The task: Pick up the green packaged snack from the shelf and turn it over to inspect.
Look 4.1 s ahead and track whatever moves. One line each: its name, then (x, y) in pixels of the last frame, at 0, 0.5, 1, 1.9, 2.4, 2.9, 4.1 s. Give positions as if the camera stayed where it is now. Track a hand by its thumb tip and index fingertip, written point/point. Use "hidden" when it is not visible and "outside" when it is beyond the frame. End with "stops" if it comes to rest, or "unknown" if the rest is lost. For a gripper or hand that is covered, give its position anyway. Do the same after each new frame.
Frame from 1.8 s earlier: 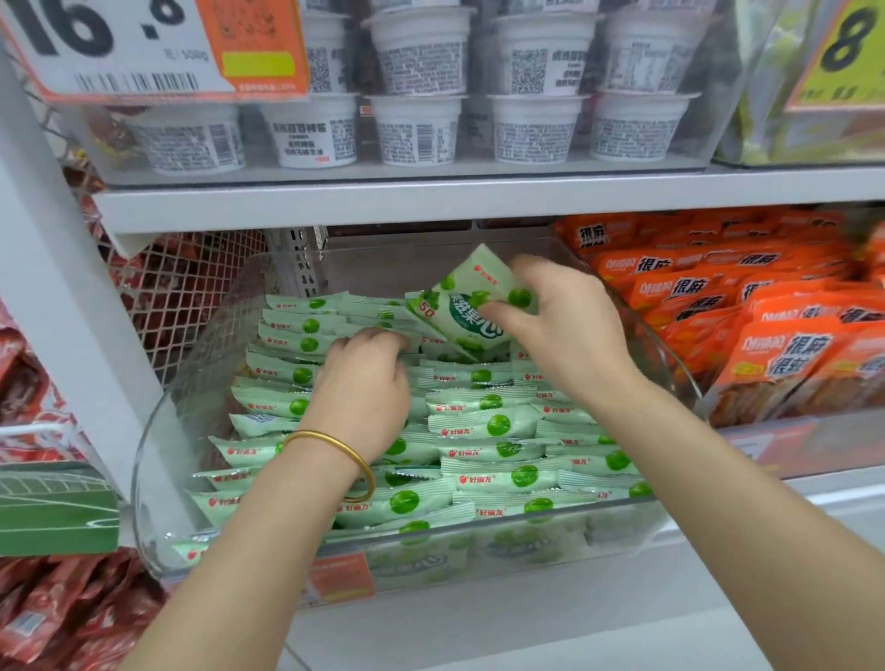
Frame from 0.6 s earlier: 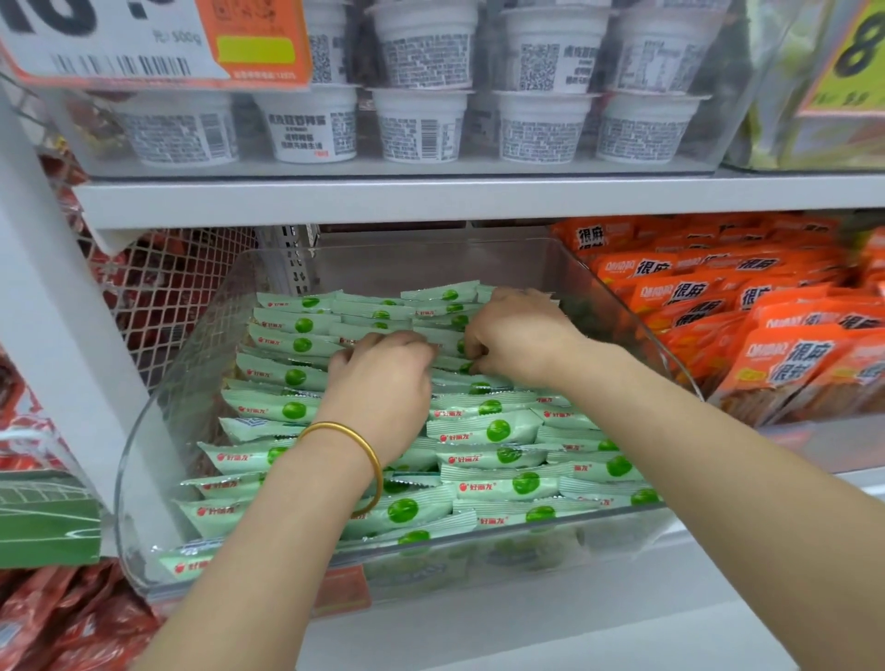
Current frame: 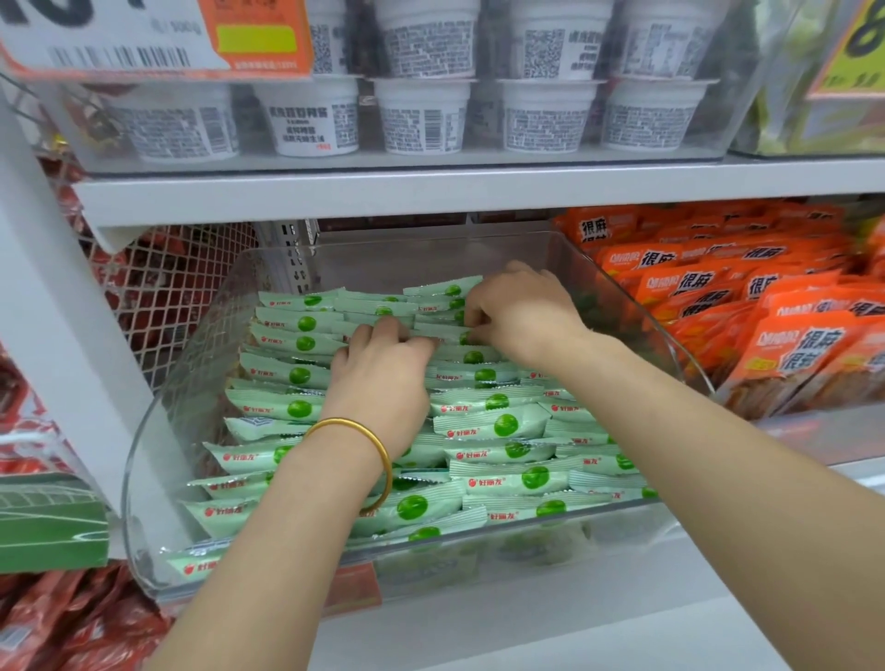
green snack packet: (445, 333) (476, 313) (497, 352) (518, 354) (513, 344) (494, 311) (473, 338)
left hand: (392, 366)/(438, 317) (445, 337)/(432, 285) (478, 372)/(479, 315) (498, 419)/(468, 256) (490, 379)/(495, 292) (464, 343)/(488, 302) (412, 318)/(406, 315)
right hand: (465, 323)/(469, 324) (507, 281)/(505, 280) (525, 305)/(516, 249) (554, 305)/(533, 283) (551, 310)/(548, 290) (567, 284)/(543, 243) (547, 354)/(510, 290)

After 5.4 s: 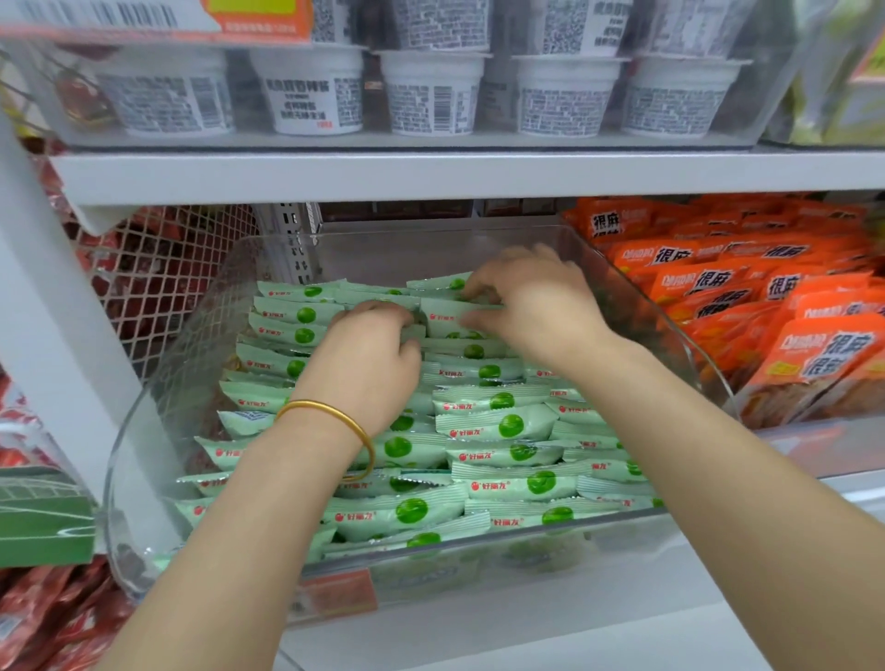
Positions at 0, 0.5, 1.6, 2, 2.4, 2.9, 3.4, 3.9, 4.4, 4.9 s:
green snack packet: (454, 318) (453, 331) (469, 333) stops
green snack packet: hidden hidden (446, 318) (462, 303) (505, 318) (538, 370) (542, 348) (536, 326) (542, 327) (551, 334)
left hand: (407, 334)/(411, 312) (428, 334)/(433, 310) (430, 333)/(435, 311) (429, 337)/(423, 320) (491, 324)/(488, 299) (524, 382)/(513, 307) (526, 389)/(494, 265) (563, 398)/(513, 275) (498, 351)/(485, 259) (525, 397)/(506, 257)
right hand: (452, 313)/(460, 291) (467, 328)/(465, 317) (464, 306)/(462, 312) (473, 274)/(467, 282) (540, 274)/(530, 248) (552, 323)/(535, 290) (555, 308)/(551, 277) (563, 308)/(566, 238) (565, 315)/(563, 275) (566, 323)/(570, 277)

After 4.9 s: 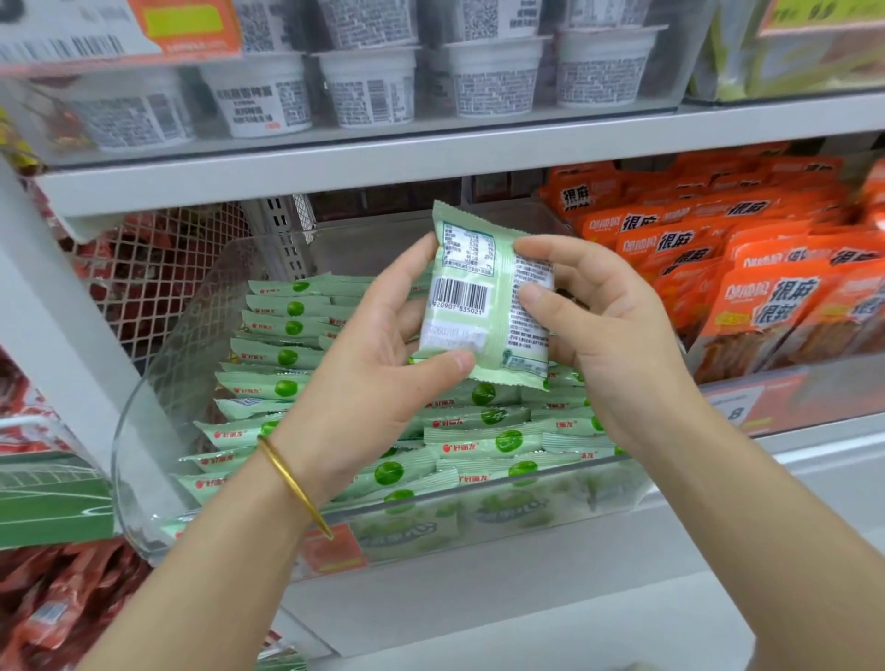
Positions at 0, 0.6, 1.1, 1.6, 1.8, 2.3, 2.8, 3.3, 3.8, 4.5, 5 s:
green snack packet: (487, 297) (454, 325) (445, 265) (429, 282) (433, 283) (435, 303) (435, 303) (435, 303) hidden hidden hidden
green snack packet: hidden hidden hidden hidden hidden hidden (431, 294) (432, 290) (434, 280) (469, 319) (490, 305)
left hand: (478, 361)/(456, 234) (402, 316)/(424, 313) (412, 311)/(409, 279) (414, 321)/(400, 294) (406, 313)/(392, 275) (424, 305)/(415, 276) (420, 302)/(413, 280) (420, 311)/(396, 282) (427, 280)/(427, 257) (478, 390)/(460, 281) (479, 360)/(478, 249)
right hand: (518, 291)/(515, 248) (494, 341)/(473, 276) (479, 268)/(497, 258) (459, 278)/(439, 262) (452, 274)/(449, 253) (448, 285)/(452, 286) (448, 271)/(447, 269) (448, 266)/(448, 271) (471, 251)/(470, 247) (508, 281)/(492, 251) (532, 270)/(518, 241)

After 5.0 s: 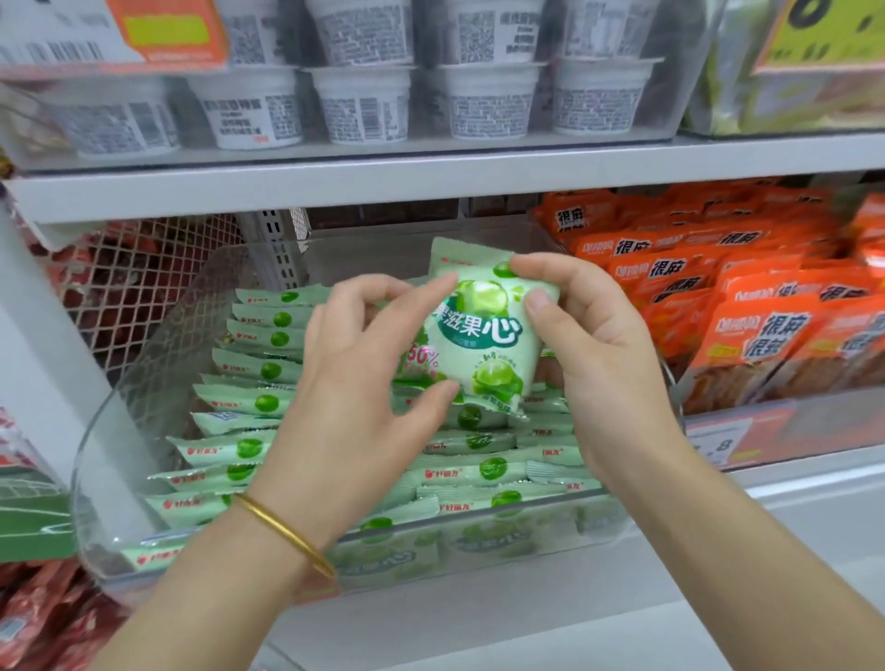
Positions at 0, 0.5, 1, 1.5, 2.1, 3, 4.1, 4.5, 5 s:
green snack packet: (477, 329) (432, 308) (464, 333) (449, 349) (432, 276) (411, 300) (426, 312) (426, 312) hidden
green snack packet: hidden hidden hidden hidden hidden hidden (416, 300) (429, 275) (469, 313)
left hand: (465, 384)/(468, 271) (476, 369)/(478, 273) (471, 408)/(420, 231) (406, 333)/(420, 320) (358, 287)/(373, 279) (386, 321)/(376, 289) (406, 321)/(398, 290) (401, 305)/(375, 270) (419, 299)/(424, 304)
right hand: (522, 294)/(509, 264) (512, 291)/(512, 200) (497, 308)/(492, 261) (505, 320)/(476, 298) (490, 281)/(485, 268) (431, 291)/(423, 292) (428, 279)/(426, 282) (436, 251)/(435, 246) (531, 250)/(525, 208)

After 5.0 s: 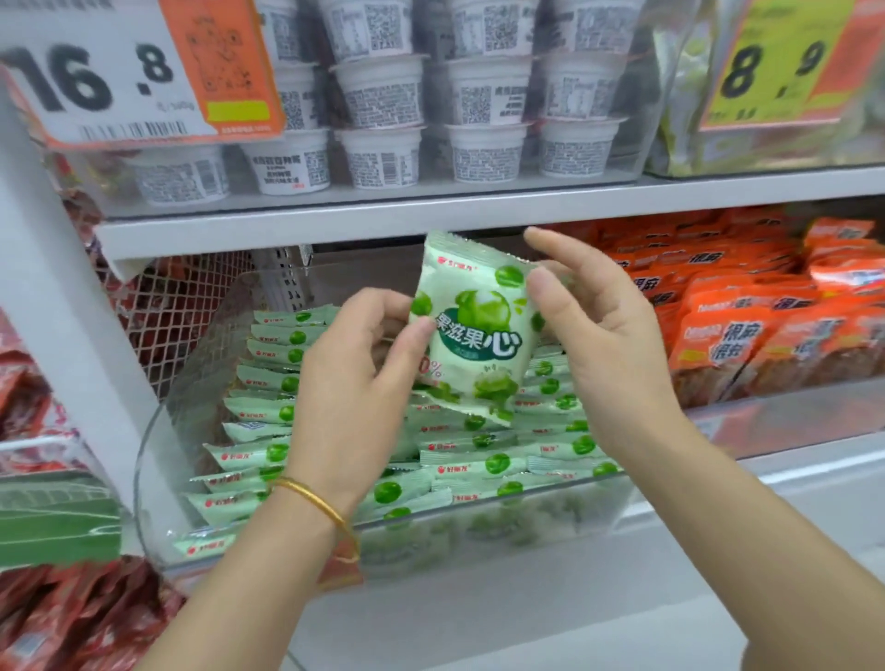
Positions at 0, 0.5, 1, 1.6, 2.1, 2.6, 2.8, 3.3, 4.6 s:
green snack packet: (474, 327) (495, 353) (496, 349) (459, 320) (490, 346) (467, 360) (442, 353) (460, 304) (419, 332)
left hand: (431, 316)/(437, 320) (481, 407)/(458, 315) (480, 391)/(462, 311) (477, 369)/(476, 318) (502, 410)/(482, 289) (417, 349)/(429, 344) (404, 357)/(423, 358) (383, 312)/(388, 305) (407, 346)/(391, 317)
right hand: (524, 273)/(519, 239) (519, 297)/(503, 307) (526, 303)/(506, 303) (522, 304)/(508, 279) (521, 322)/(509, 281) (539, 340)/(502, 313) (495, 372)/(481, 321) (477, 307)/(474, 285) (427, 317)/(408, 315)

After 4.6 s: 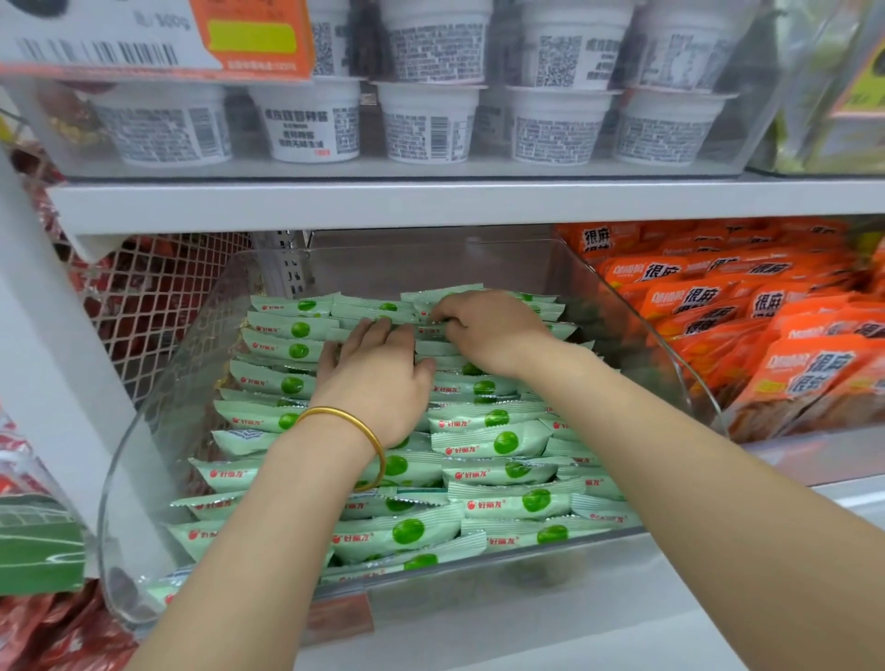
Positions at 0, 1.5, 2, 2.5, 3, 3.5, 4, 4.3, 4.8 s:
green snack packet: (440, 295) (459, 303) (542, 392) (600, 362) (532, 340) (515, 345) (513, 353) (488, 367) (491, 312)
left hand: (427, 349)/(408, 312) (449, 321)/(396, 259) (514, 328)/(509, 343) (554, 304)/(515, 292) (576, 396)/(546, 299) (520, 414)/(452, 266) (504, 391)/(436, 260) (437, 355)/(447, 344) (379, 291)/(409, 305)
right hand: (448, 315)/(425, 310) (473, 279)/(475, 271) (575, 302)/(541, 339) (607, 294)/(592, 320) (614, 268)/(543, 302) (547, 329)/(533, 289) (534, 331)/(532, 284) (568, 340)/(555, 272) (504, 331)/(514, 313)

